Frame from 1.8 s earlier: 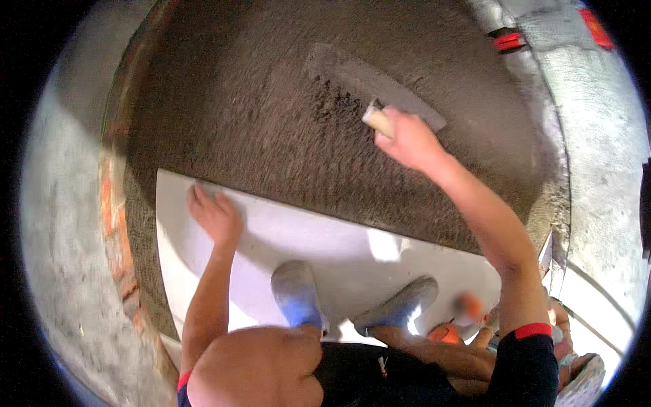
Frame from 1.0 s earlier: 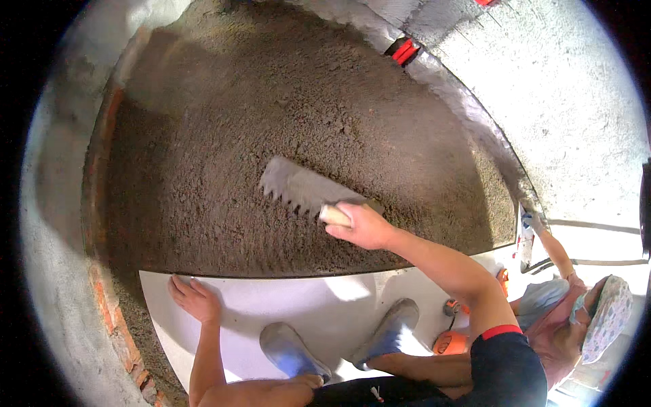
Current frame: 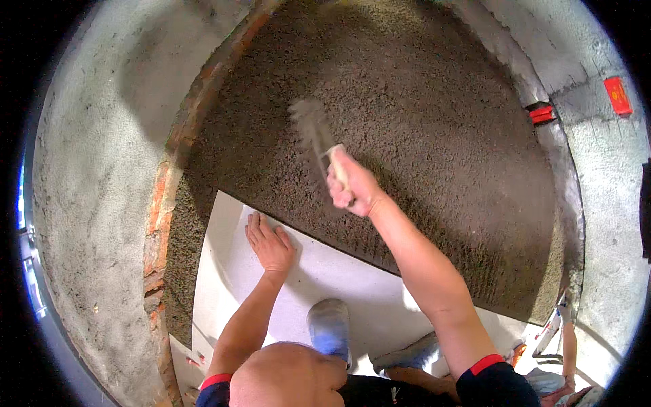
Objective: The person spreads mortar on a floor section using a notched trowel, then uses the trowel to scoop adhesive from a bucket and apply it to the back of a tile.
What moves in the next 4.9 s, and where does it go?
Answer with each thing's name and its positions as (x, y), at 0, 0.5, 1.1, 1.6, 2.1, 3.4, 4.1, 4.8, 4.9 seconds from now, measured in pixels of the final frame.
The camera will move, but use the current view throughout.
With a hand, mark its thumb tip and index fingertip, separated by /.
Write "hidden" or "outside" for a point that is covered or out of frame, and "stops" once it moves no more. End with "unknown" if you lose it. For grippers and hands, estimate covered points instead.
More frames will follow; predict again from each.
notched trowel with wooden handle: (323, 153) (374, 109) (336, 161) (401, 171) (309, 243) hidden hidden hidden hidden
left hand: (278, 228)/(262, 216) (280, 228)/(263, 215) (286, 227)/(272, 215) (283, 225)/(266, 213) (295, 268)/(303, 272) unknown
right hand: (339, 151)/(335, 175) (377, 134)/(385, 138) (341, 172)/(344, 189) (418, 160)/(412, 178) (312, 289)/(317, 270) (345, 306)/(351, 292) (472, 390)/(478, 372) outside outside

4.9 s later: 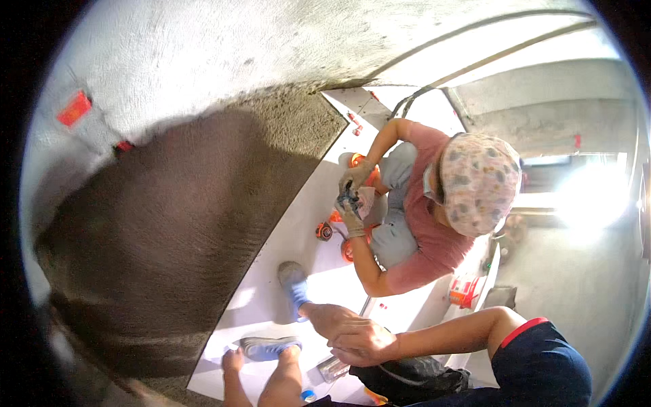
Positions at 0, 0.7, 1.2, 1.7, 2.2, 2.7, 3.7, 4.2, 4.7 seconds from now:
left hand: (236, 345)/(238, 351) outside outside (412, 356)/(396, 364) (455, 285)/(446, 279) (477, 306)/(469, 299) (496, 274)/(488, 275) (471, 250)/(468, 251) (476, 215)/(469, 217)
right hand: (338, 353)/(339, 349) (400, 400)/(398, 395) (432, 404)/(427, 404) (451, 390)/(442, 391) (423, 406)/outside (483, 353)/(481, 354) (514, 349)/(512, 352) (510, 331)/(508, 335) (500, 339)/(502, 342)

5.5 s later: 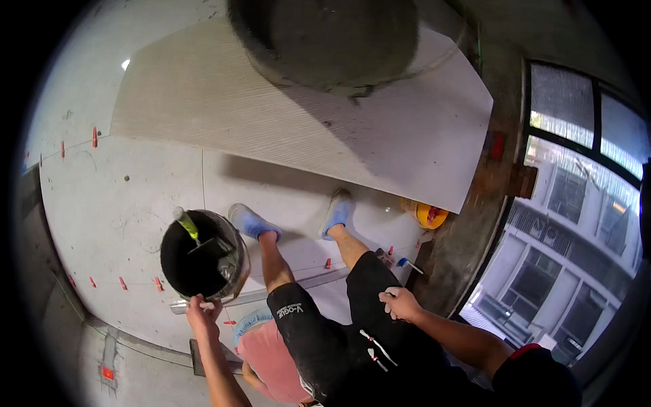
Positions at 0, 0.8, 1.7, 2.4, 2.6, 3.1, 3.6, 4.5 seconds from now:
yellow mortar-stained adhesive bucket: (204, 255) (463, 167) (394, 120) (416, 119) stops
flat trowel with lime-green handle: (193, 234) (454, 139) (398, 150) (438, 159) stops
left hand: (196, 295)/(201, 296) (393, 178)/(368, 167) (297, 174)/(293, 143) (313, 176)/(292, 145) (311, 175)/(289, 142) (302, 165)/(279, 136) (308, 166)/(284, 139) (315, 164)/(291, 139)
right hand: (380, 296)/(383, 304) (413, 286)/(408, 294) (402, 244)/(398, 244) (414, 188)/(429, 185) (415, 185)/(429, 182) (393, 165)/(394, 163) (411, 215)/(411, 214) (407, 203)/(407, 200)

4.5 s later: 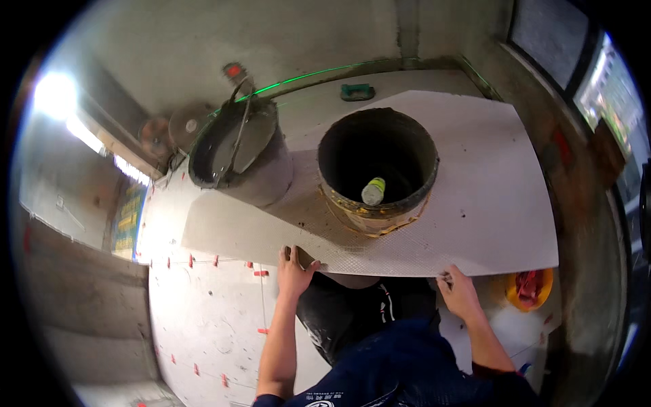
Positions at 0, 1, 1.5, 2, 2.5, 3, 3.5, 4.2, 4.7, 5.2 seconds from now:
flat trowel with lime-green handle: (375, 187) hidden hidden (447, 135) (455, 178) (502, 200) (527, 202) (478, 204) (500, 207) (439, 164)
left hand: (318, 264)/(292, 246) (336, 244)/(303, 231) (340, 243)/(306, 235) (323, 259)/(295, 244) (321, 269)/(294, 253) (317, 266)/(291, 250) (311, 266)/(287, 250) (309, 178)/(319, 174) (337, 129)/(338, 128) (413, 143)/(397, 130)

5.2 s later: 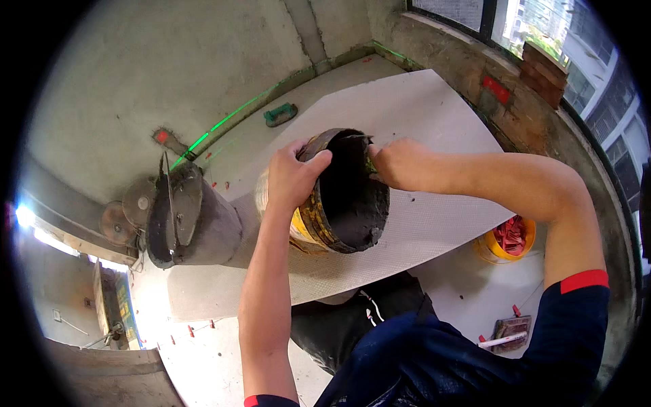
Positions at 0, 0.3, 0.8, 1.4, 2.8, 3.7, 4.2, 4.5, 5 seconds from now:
yellow mortar-stained adhesive bucket: (325, 191) (329, 204) (329, 203) (315, 190) (312, 206) (332, 208) (332, 211) (334, 214) (330, 219)
flat trowel with lime-green handle: (369, 160) (386, 192) (368, 235) (427, 147) (325, 206) hidden hidden hidden hidden
left hand: (330, 155)/(314, 145) (331, 170)/(314, 153) (312, 167)/(299, 150) (273, 157)/(266, 148) (277, 176)/(275, 156) (311, 182)/(301, 160) (313, 191)/(301, 167) (323, 200)/(307, 175) (307, 212)/(289, 185)
right hand: (377, 176)/(388, 159) (375, 204)/(402, 207) (380, 220)/(396, 247) (426, 186)/(435, 192) (364, 224)/(357, 217) (354, 214)/(356, 211) (362, 209)/(364, 205) (362, 214)/(362, 211) (368, 235)/(368, 232)

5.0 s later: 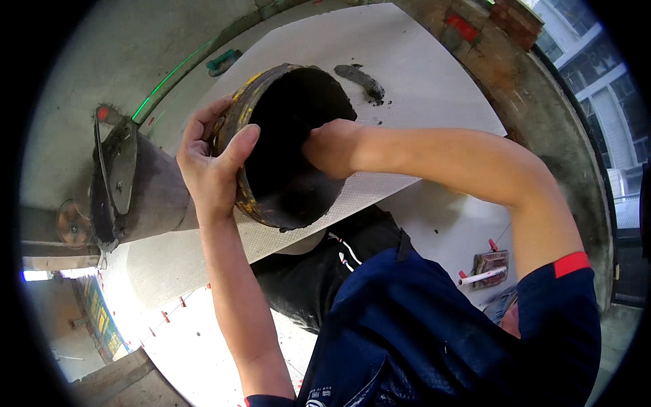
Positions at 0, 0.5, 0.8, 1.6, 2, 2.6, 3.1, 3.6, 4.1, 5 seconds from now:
yellow mortar-stained adhesive bucket: (285, 147) (285, 142) (283, 132) (253, 115) (248, 119) (245, 139) (274, 140) (267, 173) (256, 180) (213, 159)
flat trowel with lime-green handle: hidden (286, 176) (281, 170) (381, 75) (382, 72) (370, 73) (326, 132) (287, 191) (260, 208) (321, 141)
left hand: (254, 127)/(231, 102) (262, 130)/(231, 101) (248, 123)/(216, 102) (185, 106)/(173, 108) (189, 103)/(179, 101) (169, 140)/(165, 125) (254, 139)/(223, 118) (221, 223)/(189, 176) (200, 238)/(179, 199) (154, 200)/(154, 186)
right hand: (333, 162)/(332, 160) (310, 200)/(321, 196) (309, 194)/(317, 189) (397, 111)/(402, 105) (406, 107)/(410, 92) (415, 132)/(414, 115) (321, 137)/(321, 125) (294, 210)/(312, 219) (256, 225)/(263, 228) (402, 154)/(385, 176)

